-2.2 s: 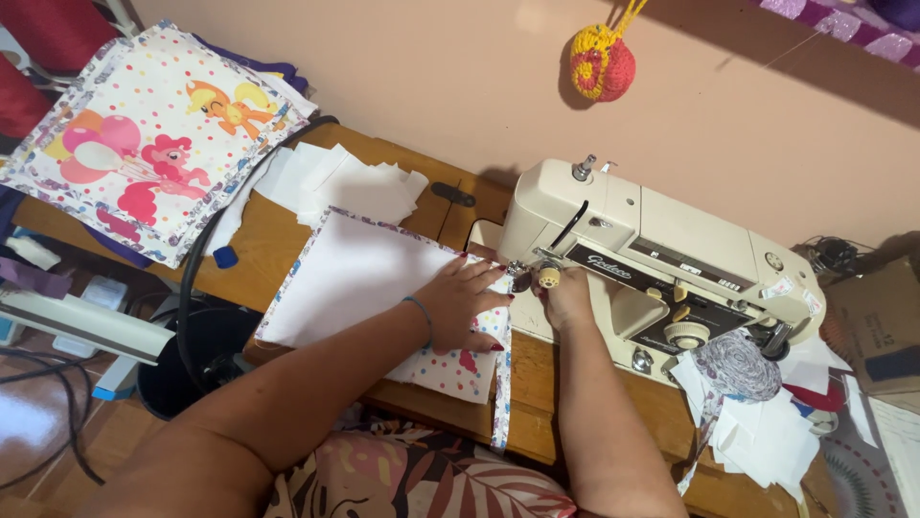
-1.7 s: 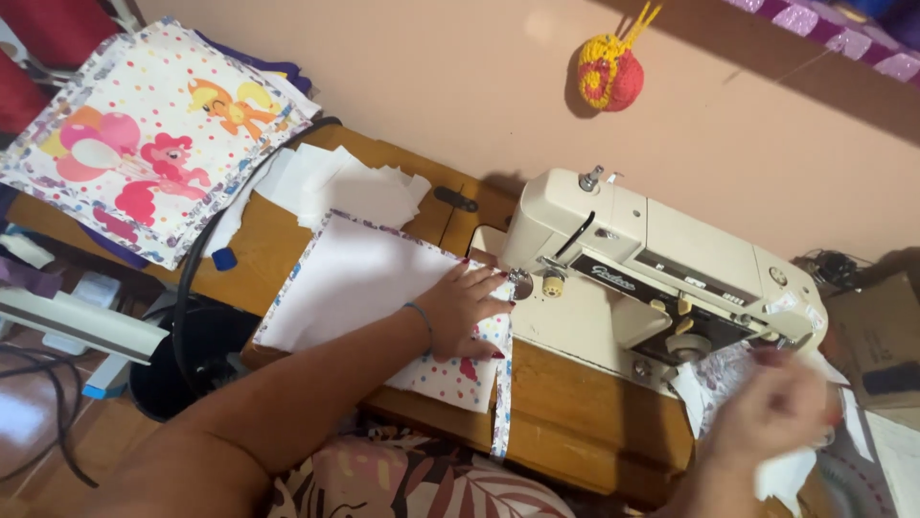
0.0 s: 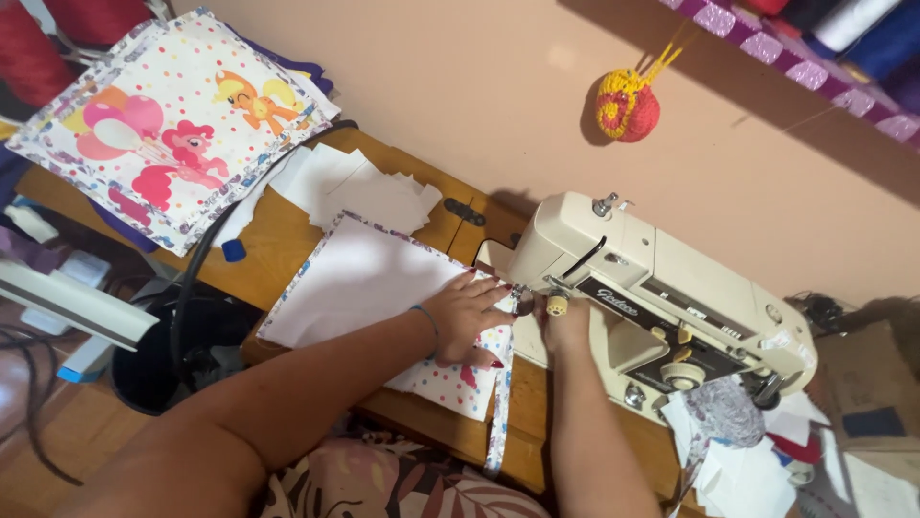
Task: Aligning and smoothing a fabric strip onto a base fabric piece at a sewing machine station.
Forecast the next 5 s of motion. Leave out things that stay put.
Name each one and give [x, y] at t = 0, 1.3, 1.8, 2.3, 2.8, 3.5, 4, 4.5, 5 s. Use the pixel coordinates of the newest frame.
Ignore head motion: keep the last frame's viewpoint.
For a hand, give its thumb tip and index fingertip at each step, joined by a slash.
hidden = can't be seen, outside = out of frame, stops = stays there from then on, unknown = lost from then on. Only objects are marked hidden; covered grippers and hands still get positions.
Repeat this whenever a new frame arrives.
white fabric panel with dotted pony print and patterned trim: [391, 304] [385, 307] [388, 307] [386, 287] [420, 316] [407, 294] stops
patterned binding strip: [502, 396] [497, 408] [499, 411] [499, 415] [499, 423] [500, 424] [499, 426] [503, 427] [508, 432]
left hand: [497, 367]/[513, 318] [486, 365]/[502, 320] [487, 373]/[507, 328] [484, 330]/[499, 290] [460, 248]/[449, 242] [487, 335]/[516, 320] [484, 350]/[512, 324] [485, 340]/[515, 318] [483, 348]/[508, 308]
right hand: [535, 301]/[536, 305] [506, 343]/[514, 333] [501, 346]/[511, 332] [502, 348]/[503, 338] [491, 357]/[498, 344] [498, 353]/[502, 342] [497, 355]/[507, 341] [499, 350]/[508, 334] [502, 345]/[509, 330]

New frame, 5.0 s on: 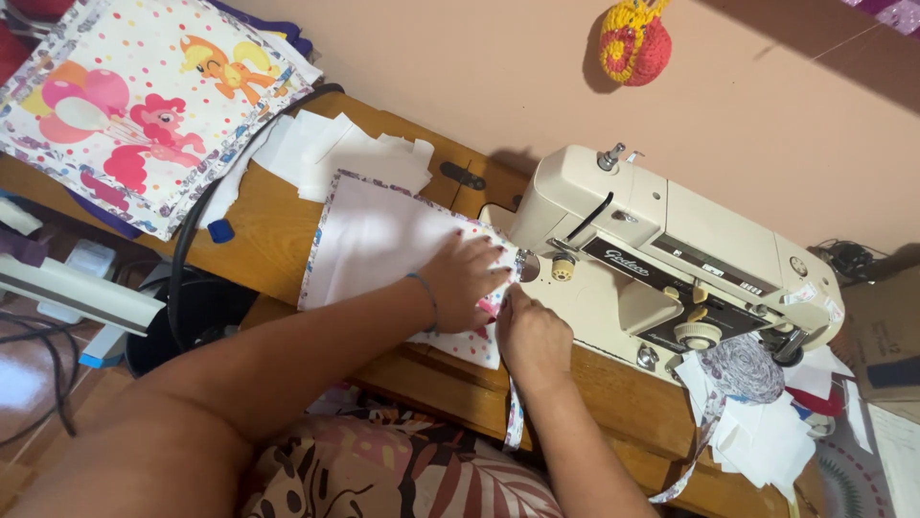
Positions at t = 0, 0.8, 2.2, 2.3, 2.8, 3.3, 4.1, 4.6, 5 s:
white fabric panel with dotted pony print and patterned trim: [402, 259] [403, 242] [414, 251] [415, 250] [418, 250] [417, 249] [417, 244] [424, 235] [426, 230]
patterned binding strip: [515, 397] [521, 411] [509, 366] [510, 366] [509, 372] [509, 386] [511, 385] [516, 386] [517, 378]
left hand: [487, 313]/[512, 270] [476, 302]/[487, 252] [495, 327]/[506, 312] [497, 320]/[513, 289] [497, 327]/[512, 300] [492, 332]/[516, 289] [494, 323]/[516, 282] [495, 314]/[520, 273] [499, 304]/[512, 258]
right hand: [507, 308]/[514, 293] [513, 295]/[517, 278] [516, 307]/[523, 297] [516, 307]/[522, 296] [508, 316]/[514, 304] [506, 317]/[505, 309] [508, 308]/[512, 297] [509, 301]/[515, 290] [511, 289]/[516, 284]

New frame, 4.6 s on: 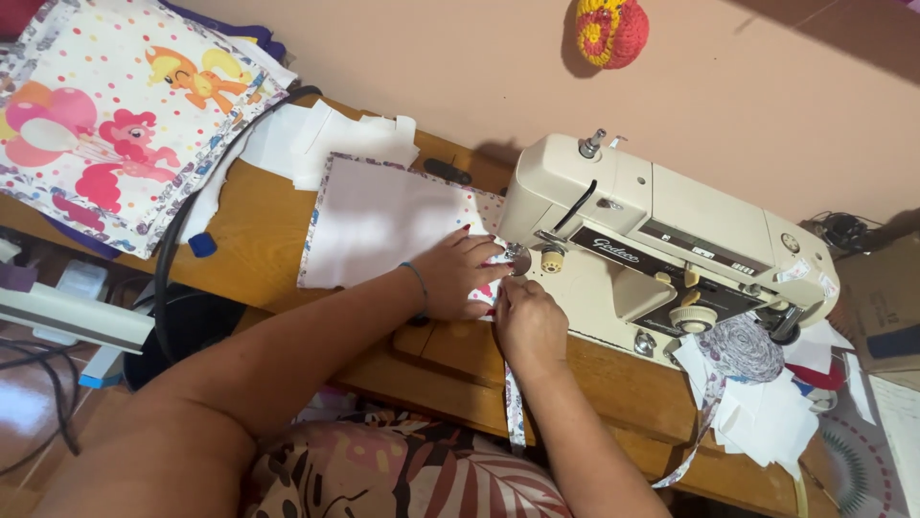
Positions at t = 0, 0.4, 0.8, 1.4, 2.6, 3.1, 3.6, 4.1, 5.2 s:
white fabric panel with dotted pony print and patterned trim: [410, 235] [412, 230] [410, 229] [413, 230] [410, 229] [412, 225] [415, 222] [423, 209] [425, 205]
patterned binding strip: [512, 381] [512, 372] [512, 375] [512, 398] [508, 410] [516, 417] [522, 415] [527, 418] [530, 421]
left hand: [486, 310]/[509, 267] [489, 300]/[500, 252] [484, 303]/[501, 278] [481, 298]/[506, 290] [484, 302]/[507, 283] [488, 293]/[505, 278] [469, 281]/[491, 272] [472, 265]/[496, 261] [478, 261]/[498, 260]
right hand: [500, 296]/[505, 285] [501, 284]/[506, 278] [502, 304]/[507, 288] [503, 320]/[514, 299] [499, 317]/[498, 302] [502, 311]/[502, 298] [500, 302]/[500, 288] [503, 292]/[504, 280] [510, 282]/[509, 274]

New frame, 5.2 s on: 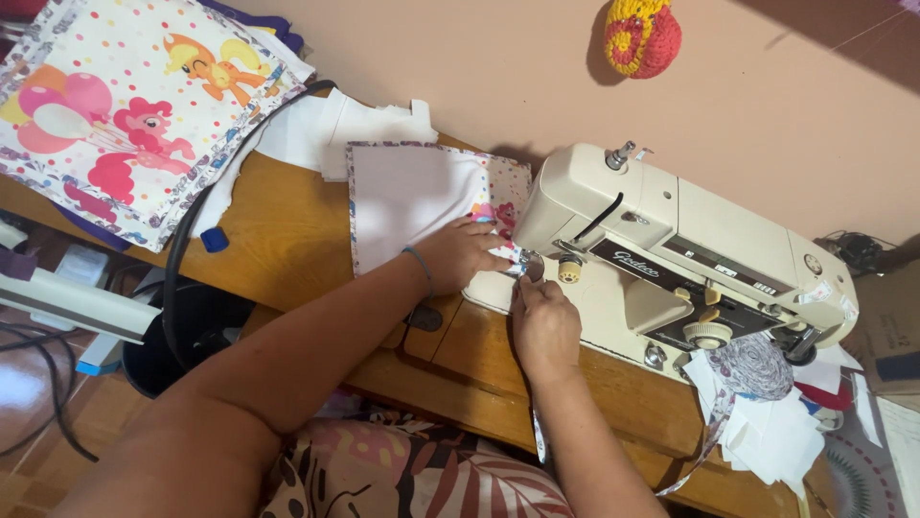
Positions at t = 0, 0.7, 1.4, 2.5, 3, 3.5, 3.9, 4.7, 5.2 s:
white fabric panel with dotted pony print and patterned trim: [438, 207] [438, 206] [435, 209] [432, 203] [457, 186] [404, 268] [397, 254] [402, 247] [407, 276]
patterned binding strip: [539, 432] [539, 431] [536, 376] [536, 376] [536, 376] [571, 373] [587, 363] [598, 384] [505, 383]
left hand: [490, 266]/[509, 266] [487, 264]/[509, 262] [503, 299]/[524, 285] [393, 268]/[423, 228] [407, 162]/[417, 154] [475, 337]/[476, 315] [506, 288]/[519, 263] [513, 257]/[509, 265] [512, 265]/[508, 265]
right hand: [522, 290]/[522, 281] [528, 298]/[527, 274] [617, 327]/[606, 328] [823, 383]/[849, 347] [578, 211]/[561, 213] [541, 276]/[539, 268] [546, 292]/[536, 279] [539, 298]/[525, 278] [508, 300]/[516, 281]

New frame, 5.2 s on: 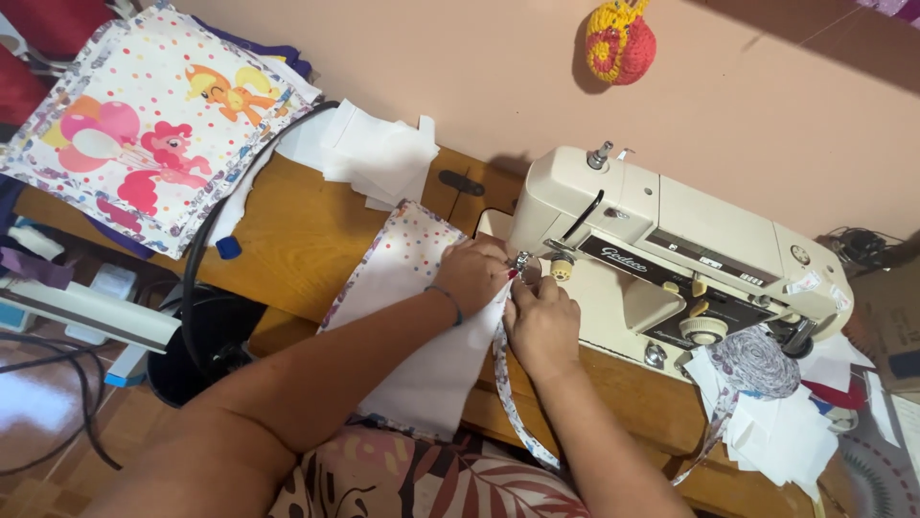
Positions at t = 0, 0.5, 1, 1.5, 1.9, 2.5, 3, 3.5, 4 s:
white fabric panel with dotted pony print and patterned trim: [410, 282] [406, 287] [404, 296] stops
patterned binding strip: [503, 383] [498, 386] [493, 389] [484, 393] [483, 392] [486, 386] stops
left hand: [511, 269]/[508, 270] [507, 287]/[516, 278] [502, 297]/[513, 277] [499, 302]/[512, 274] [504, 305]/[512, 278] [508, 309]/[511, 277] [509, 310]/[512, 281] [503, 311]/[510, 283] [502, 315]/[511, 282]
right hand: [506, 303]/[515, 284] [504, 309]/[513, 300] [500, 332]/[503, 322] [497, 349]/[499, 338] [500, 357]/[499, 343] [524, 287]/[527, 280] [530, 285]/[524, 277] [522, 294]/[521, 278] [517, 295]/[514, 278]

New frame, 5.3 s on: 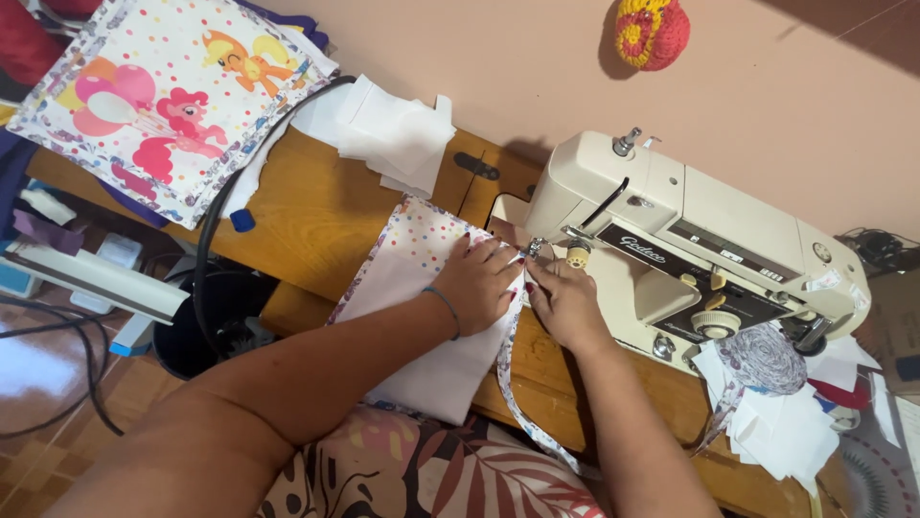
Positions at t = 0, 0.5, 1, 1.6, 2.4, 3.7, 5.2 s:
right hand: [534, 289]/[526, 264] [527, 289]/[525, 265] [520, 285]/[526, 260] [522, 288]/[529, 261] [539, 287]/[530, 270] [542, 290]/[532, 270] [568, 264]/[566, 263]

